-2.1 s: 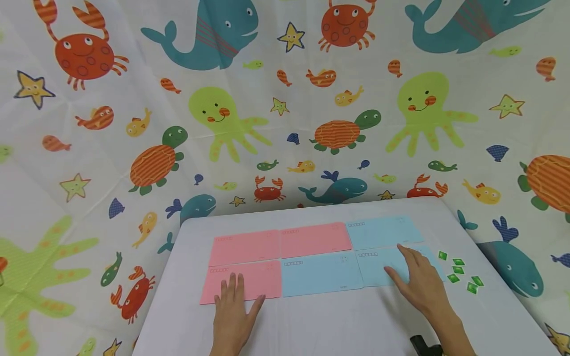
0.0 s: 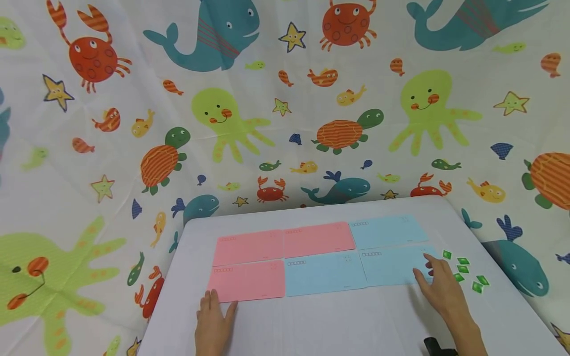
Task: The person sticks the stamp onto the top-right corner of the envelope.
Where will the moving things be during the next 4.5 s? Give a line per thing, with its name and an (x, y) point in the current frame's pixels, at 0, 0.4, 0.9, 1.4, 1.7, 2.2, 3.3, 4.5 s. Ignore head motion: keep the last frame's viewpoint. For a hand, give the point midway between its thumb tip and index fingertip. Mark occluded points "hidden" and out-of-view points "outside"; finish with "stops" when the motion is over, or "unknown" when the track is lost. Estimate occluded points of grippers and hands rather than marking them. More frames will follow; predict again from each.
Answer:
right hand: (418, 266) (424, 268) (434, 268) (447, 269) (453, 270) (460, 275) (465, 275) (459, 277)

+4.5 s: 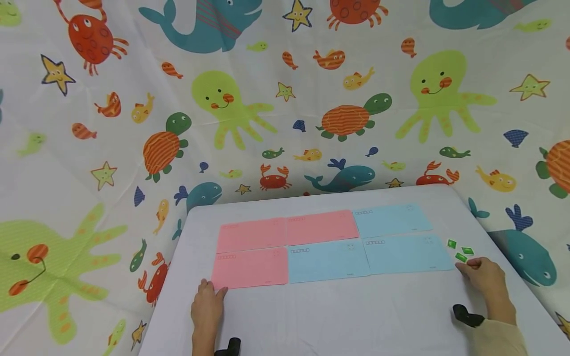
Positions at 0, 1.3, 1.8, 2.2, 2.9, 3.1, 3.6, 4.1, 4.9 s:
green postage stamp: (463, 265) (465, 266) (466, 264) (463, 260) (458, 249) (457, 247) (450, 241) (439, 237) (413, 230)
right hand: (463, 268) (471, 261) (472, 261) (466, 257) (462, 250) (461, 248) (454, 241) (442, 236) (415, 230)

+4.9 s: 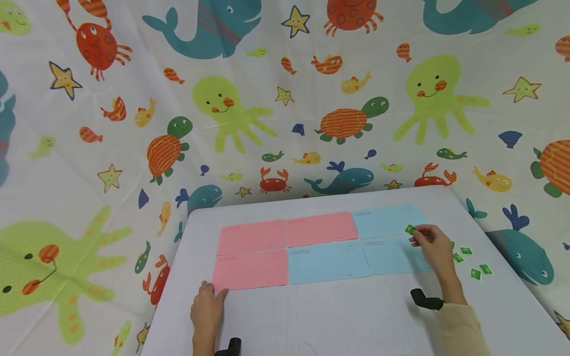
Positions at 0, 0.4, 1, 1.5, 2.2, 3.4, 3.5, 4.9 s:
green postage stamp: (411, 229) (399, 227) (382, 228) (372, 226) (350, 228) (316, 235) (310, 237) (275, 250)
right hand: (412, 230) (400, 227) (381, 227) (371, 226) (348, 227) (313, 234) (308, 235) (273, 248)

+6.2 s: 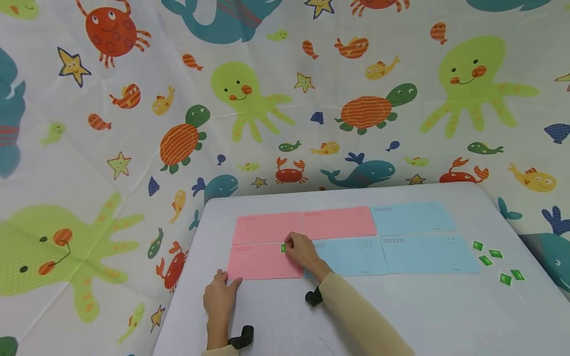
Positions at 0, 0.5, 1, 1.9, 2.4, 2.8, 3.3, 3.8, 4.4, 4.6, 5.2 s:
right hand: (282, 248) (282, 247) (281, 247) (283, 242) (286, 242) (290, 244) (305, 245) (314, 245) (334, 245) (337, 244) (355, 243)

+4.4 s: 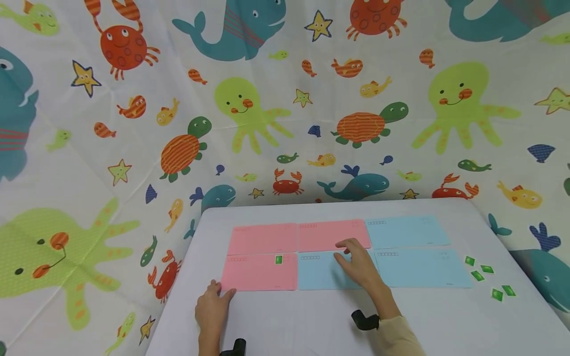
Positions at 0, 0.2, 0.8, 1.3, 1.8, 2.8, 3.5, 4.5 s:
right hand: (331, 252) (335, 251) (352, 250) (369, 248) (384, 248) (411, 251) (431, 255) (451, 258)

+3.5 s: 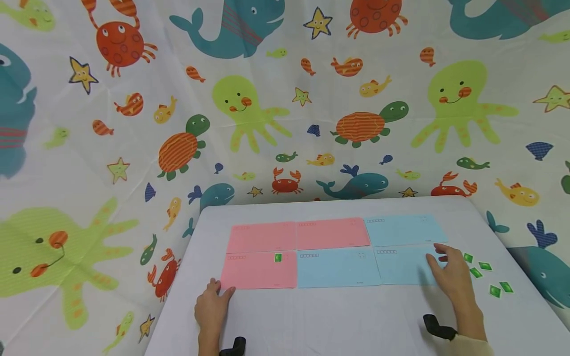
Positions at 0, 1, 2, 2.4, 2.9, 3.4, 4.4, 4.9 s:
right hand: (430, 253) (450, 256) (468, 261) (475, 261) (473, 259) (470, 260) (474, 260) (473, 257)

